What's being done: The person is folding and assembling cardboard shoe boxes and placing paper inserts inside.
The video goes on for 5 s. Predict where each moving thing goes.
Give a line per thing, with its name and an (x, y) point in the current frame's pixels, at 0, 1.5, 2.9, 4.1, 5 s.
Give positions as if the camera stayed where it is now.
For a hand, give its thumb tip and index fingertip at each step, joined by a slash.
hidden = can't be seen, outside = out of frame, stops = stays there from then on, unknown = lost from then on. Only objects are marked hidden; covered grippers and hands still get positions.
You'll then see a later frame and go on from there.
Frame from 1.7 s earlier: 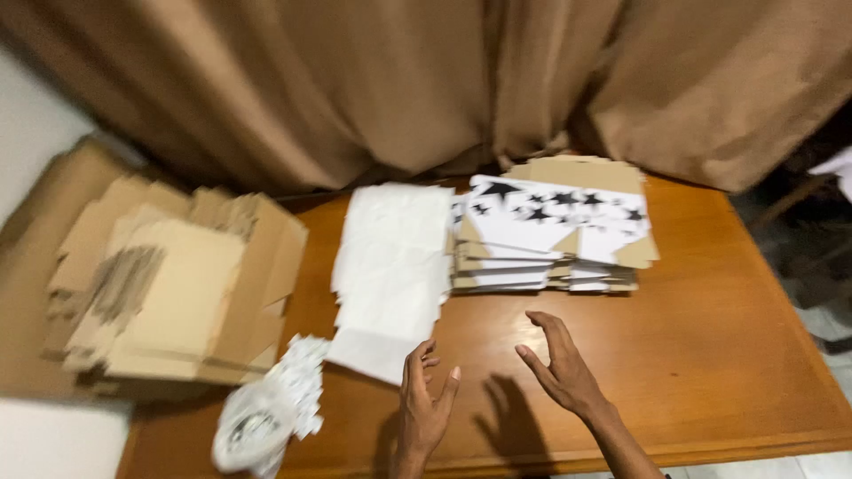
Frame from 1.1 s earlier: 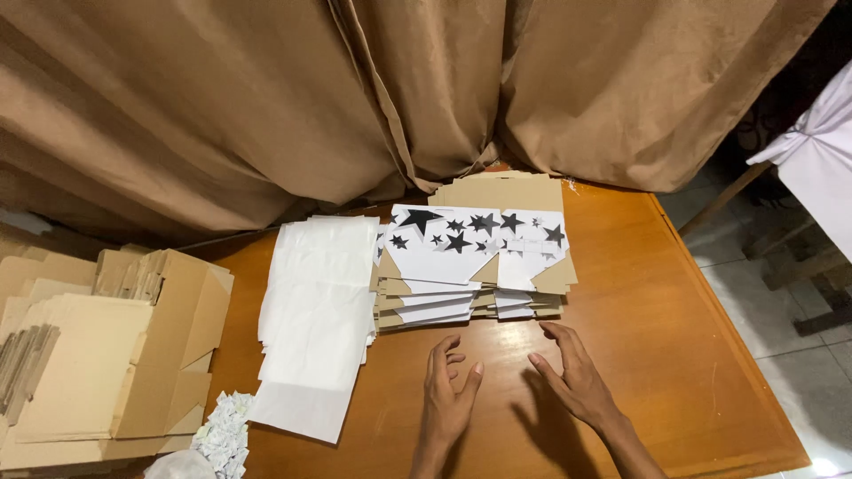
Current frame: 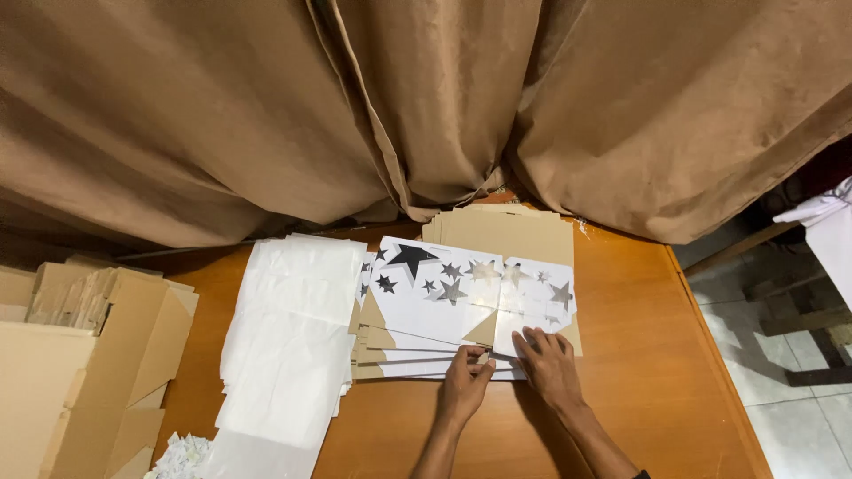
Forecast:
white shoe box with black stars: (471, 298) outside outside outside outside
left hand: (493, 362)/(481, 354) outside outside outside outside
right hand: (520, 360)/(516, 334) outside outside outside outside

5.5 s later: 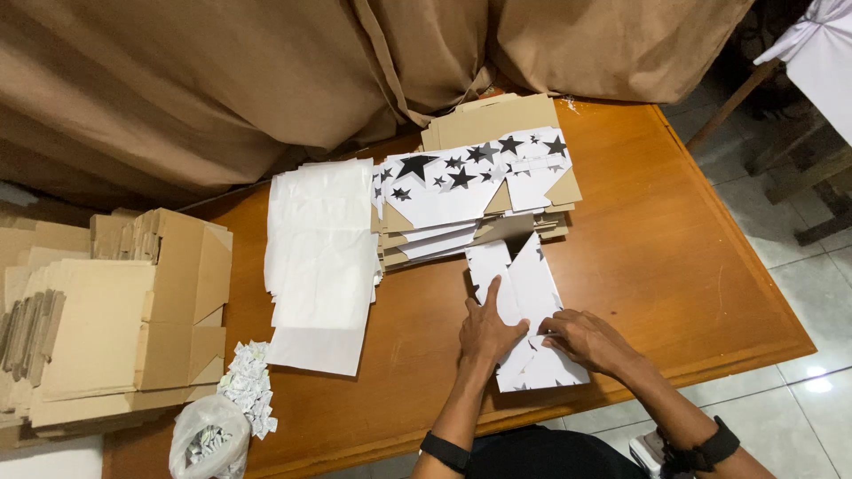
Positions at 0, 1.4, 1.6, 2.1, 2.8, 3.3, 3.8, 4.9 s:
white shoe box with black stars: (524, 317) (527, 320) (529, 320) (530, 324) (532, 324) (531, 320) (520, 314) (500, 247)
left hand: (528, 327)/(497, 278) (528, 333)/(494, 285) (532, 333)/(497, 285) (522, 309)/(484, 281) (522, 309)/(485, 281) (519, 304)/(480, 279) (493, 309)/(432, 283) (400, 333)/(369, 274)
right hand: (543, 345)/(545, 337) (536, 265)/(535, 225) (519, 243)/(502, 212) (541, 269)/(503, 266) (532, 289)/(512, 271) (539, 292)/(531, 267) (597, 291)/(600, 279) (588, 285)/(604, 265)

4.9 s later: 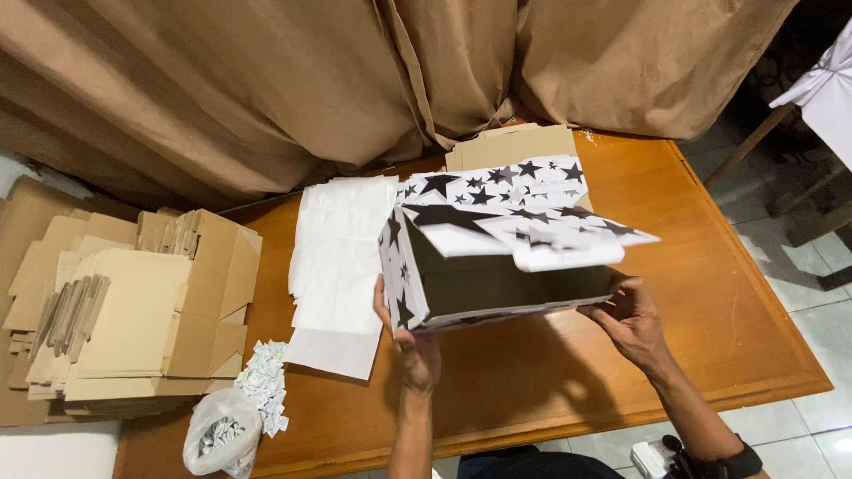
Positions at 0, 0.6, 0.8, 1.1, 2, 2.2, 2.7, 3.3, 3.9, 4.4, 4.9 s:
white shoe box with black stars: (506, 266) (508, 301) (506, 307) (507, 302) (500, 291) (497, 286) (484, 293) (451, 246) stops
white paper liner sheet: (335, 317) (335, 317) (335, 317) (335, 317) (335, 317) (335, 317) (335, 317) (335, 317) (339, 352) (286, 358) (345, 392)
left hand: (403, 342)/(378, 284) (462, 345)/(443, 329) (462, 344)/(443, 337) (457, 339)/(432, 327) (440, 293)/(437, 293) (439, 290)/(438, 297) (441, 297)/(436, 303) (368, 387)/(371, 388) (337, 393)/(337, 401) (280, 388)/(287, 380) (271, 404)/(308, 364)
right hand: (590, 309)/(607, 290) (586, 334)/(593, 319) (584, 340)/(592, 327) (588, 340)/(591, 317) (568, 277)/(570, 273) (562, 273)/(567, 280) (562, 278)/(577, 270) (431, 359)/(437, 338) (367, 385)/(372, 371) (365, 355)/(389, 345) (417, 338)/(426, 325)

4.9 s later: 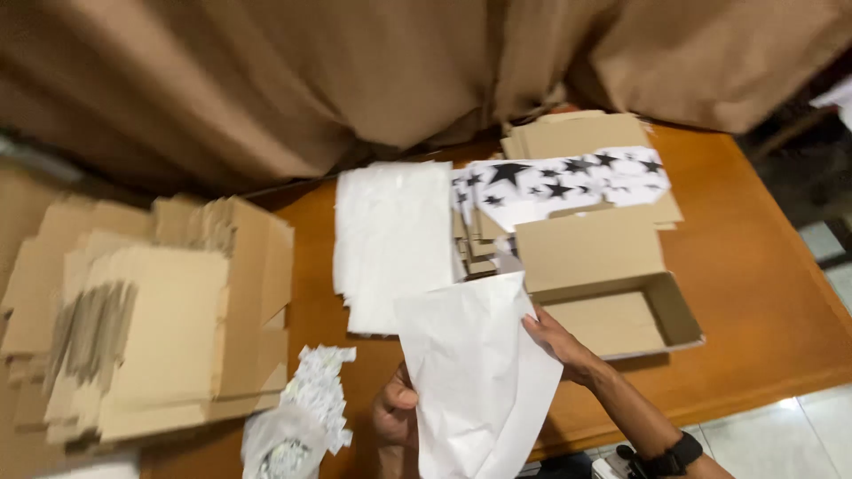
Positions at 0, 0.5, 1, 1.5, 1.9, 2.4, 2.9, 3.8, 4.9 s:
white paper liner sheet: (473, 379) (596, 289) (610, 289) (618, 293) (616, 301) (628, 303) (629, 294) (599, 329) (603, 337)
left hand: (414, 395)/(446, 348) (514, 300)/(524, 276) (516, 291)/(510, 296) (524, 302)/(519, 307) (540, 314)/(529, 316) (550, 315)/(520, 300) (599, 333)/(605, 291) (555, 348)/(577, 300) (535, 362)/(519, 350)
right hand: (524, 318)/(520, 304) (672, 292)/(656, 287) (684, 296)/(690, 300) (696, 298)/(701, 302) (692, 302)/(698, 300) (702, 299)/(723, 273) (654, 315)/(624, 288) (644, 333)/(604, 292) (568, 347)/(555, 327)

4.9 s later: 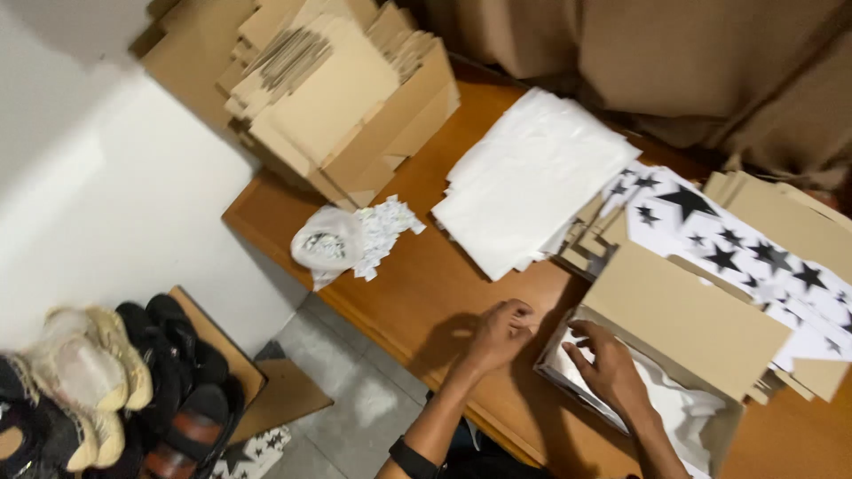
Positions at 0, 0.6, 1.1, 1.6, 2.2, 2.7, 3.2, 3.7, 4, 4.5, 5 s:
small white silica gel packet: hidden hidden (339, 274) (342, 279) (355, 280) (401, 281) (525, 328) (620, 353) (613, 336) stops
left hand: (530, 330)/(527, 311) (370, 298)/(367, 291) (351, 297)/(352, 292) (348, 301)/(347, 292) (348, 298)/(348, 293) (396, 283)/(397, 282) (517, 327)/(517, 322) (613, 352)/(611, 342) (596, 366)/(599, 358) (570, 392)/(575, 375) (560, 378)/(565, 361)
right hand: (566, 344)/(572, 325) (380, 295)/(385, 285) (346, 283)/(349, 273) (343, 290)/(347, 276) (363, 283)/(367, 272) (409, 289)/(408, 283) (531, 335)/(534, 333) (628, 364)/(629, 356) (634, 396)/(638, 387) (616, 407)/(618, 402) (624, 409)/(635, 397)

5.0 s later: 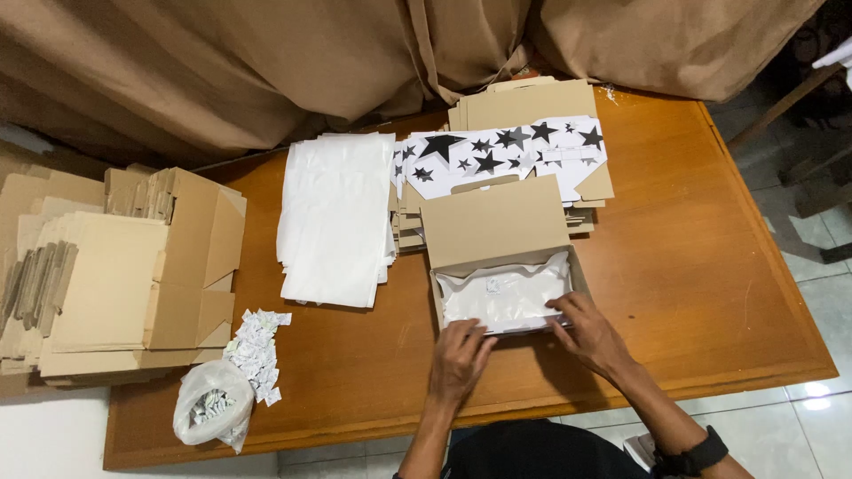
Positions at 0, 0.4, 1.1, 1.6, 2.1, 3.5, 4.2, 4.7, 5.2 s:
white shoe box with black stars: (503, 261) (503, 261) (504, 260) (510, 266) (514, 274) (518, 294) (523, 294) (521, 292) (521, 286)
left hand: (492, 344)/(483, 329) (469, 325)/(432, 300) (466, 323)/(441, 300) (430, 262)/(417, 253) (417, 251)/(428, 247) (467, 308)/(460, 300) (504, 334)/(509, 316) (498, 334)/(512, 322) (492, 325)/(512, 315)
right hand: (549, 323)/(549, 307) (556, 312)/(589, 270) (556, 307)/(583, 275) (565, 237)/(583, 216) (583, 231)/(577, 226) (558, 307)/(568, 276) (539, 332)/(530, 313) (542, 333)/(530, 319) (541, 328)/(524, 309)

